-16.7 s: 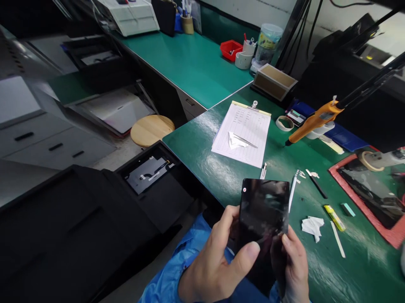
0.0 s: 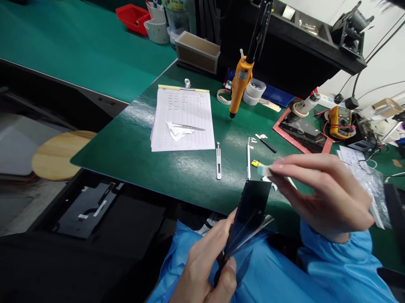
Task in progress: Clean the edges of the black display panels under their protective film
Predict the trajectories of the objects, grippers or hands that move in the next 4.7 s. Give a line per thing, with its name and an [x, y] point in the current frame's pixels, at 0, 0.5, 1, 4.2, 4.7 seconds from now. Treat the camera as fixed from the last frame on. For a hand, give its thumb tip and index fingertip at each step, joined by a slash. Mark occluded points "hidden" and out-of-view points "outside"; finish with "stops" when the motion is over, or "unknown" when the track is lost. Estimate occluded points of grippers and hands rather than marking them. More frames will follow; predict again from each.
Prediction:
teal and white eraser block: [265, 171] [258, 187] [269, 179] [250, 189] [284, 169]
right hand: [272, 174]/[261, 171] [278, 192]/[260, 187] [280, 191]/[266, 179] [272, 193]/[251, 191] [298, 181]/[282, 168]

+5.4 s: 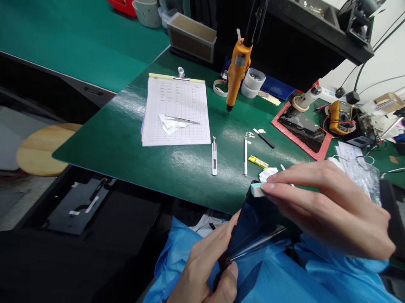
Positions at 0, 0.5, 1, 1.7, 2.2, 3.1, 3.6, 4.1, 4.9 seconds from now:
black display panel with protective film: [254, 237] [243, 236] [245, 236] [245, 235] [248, 232] [250, 224] [251, 226] [248, 227] [248, 228]
teal and white eraser block: [258, 189] [280, 188] [274, 195] [264, 206] [290, 187] [267, 205] [277, 189] [267, 200] [271, 173]
left hand: [234, 256]/[241, 216] [229, 254]/[242, 216] [229, 256]/[246, 214] [226, 256]/[243, 216] [226, 256]/[246, 213] [226, 251]/[247, 210] [228, 249]/[247, 206] [227, 249]/[247, 209] [228, 250]/[249, 211]
right hand: [283, 194]/[258, 189] [299, 195]/[279, 191] unknown

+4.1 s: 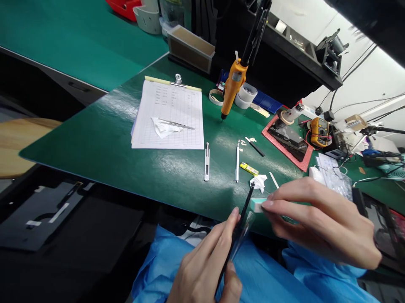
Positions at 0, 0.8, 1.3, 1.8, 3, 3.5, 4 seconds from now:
teal and white eraser block: [258, 205] [262, 179] [259, 197] [254, 201] [262, 193] [262, 191] [265, 181]
right hand: [277, 210]/[260, 206] [272, 186]/[263, 188] [275, 207]/[259, 201] [269, 207]/[257, 201] [274, 201]/[262, 196] [271, 197]/[263, 191] [278, 188]/[265, 185]

